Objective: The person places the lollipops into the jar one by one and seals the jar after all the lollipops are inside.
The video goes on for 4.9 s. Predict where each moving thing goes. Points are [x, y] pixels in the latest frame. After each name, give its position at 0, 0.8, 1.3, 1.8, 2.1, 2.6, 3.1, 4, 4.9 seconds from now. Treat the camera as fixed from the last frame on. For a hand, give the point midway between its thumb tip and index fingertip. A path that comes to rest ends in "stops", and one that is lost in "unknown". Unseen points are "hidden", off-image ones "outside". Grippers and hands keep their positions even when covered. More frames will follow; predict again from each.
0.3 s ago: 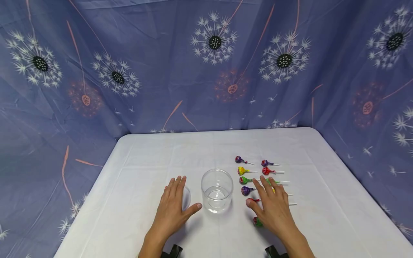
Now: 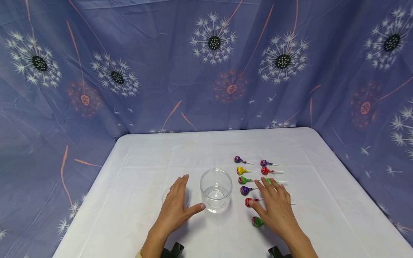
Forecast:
green lollipop: [258, 222] [258, 222] [258, 222] [258, 222] [258, 222] [258, 222] [260, 222] [259, 221] [253, 198]
left hand: [199, 191] [210, 187] [214, 187] stops
right hand: [257, 193] [263, 198] [266, 205] [267, 213] [268, 217] [271, 223] [272, 226] [272, 226] [266, 202]

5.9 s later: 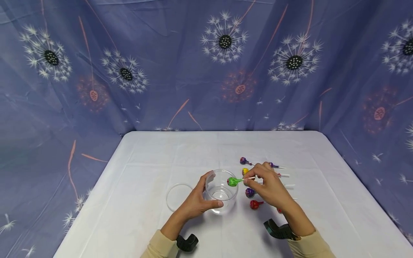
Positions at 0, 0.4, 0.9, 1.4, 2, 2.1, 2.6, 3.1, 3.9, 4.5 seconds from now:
green lollipop: [234, 181] [225, 183] [221, 187] [220, 189] [221, 190] [221, 195] stops
right hand: [248, 182] [237, 180] [229, 182] [225, 185] [224, 186] [224, 186] [226, 182] [242, 180] [273, 192] [286, 201]

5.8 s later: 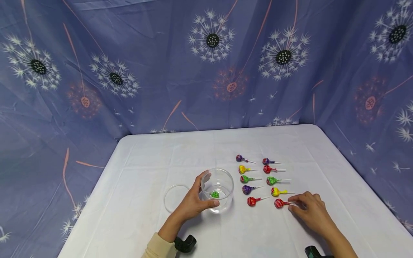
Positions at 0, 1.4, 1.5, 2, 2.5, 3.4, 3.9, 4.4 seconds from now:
red lollipop: [281, 204] [278, 201] [276, 198] [264, 186] [249, 177] [219, 179] [214, 183] [214, 185]
right hand: [294, 206] [292, 205] [291, 203] [279, 190] [263, 178] [230, 176] [223, 178] [221, 181]

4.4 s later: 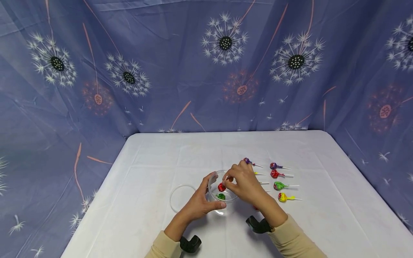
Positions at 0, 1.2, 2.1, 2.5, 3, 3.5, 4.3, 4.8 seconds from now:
red lollipop: [222, 187] [231, 191] stops
right hand: [229, 183] [231, 178] [255, 180] [267, 183] [283, 189] [293, 199] [299, 203] [298, 203]

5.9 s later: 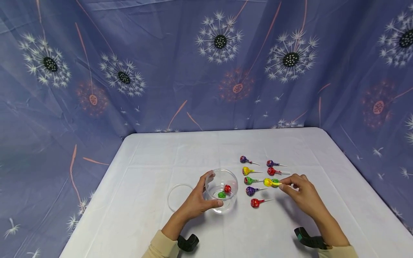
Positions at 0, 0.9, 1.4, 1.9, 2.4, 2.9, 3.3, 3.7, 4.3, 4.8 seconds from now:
yellow lollipop: [270, 183] [244, 175] [230, 177] [222, 181] [218, 186] [215, 190] hidden hidden hidden hidden
right hand: [284, 185] [257, 175] [242, 175] [233, 177] [225, 183] [221, 186] [220, 185] [232, 178] [256, 174] [267, 175]

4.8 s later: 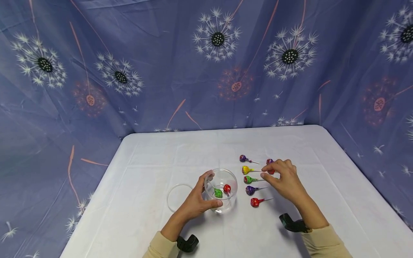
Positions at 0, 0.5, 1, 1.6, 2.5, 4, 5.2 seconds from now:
green lollipop: [276, 182] [276, 182] [276, 182] [275, 182] [275, 182] [232, 175] [220, 194]
right hand: [267, 174] [278, 177] [289, 182] [292, 186] [289, 180] [245, 170] [222, 191]

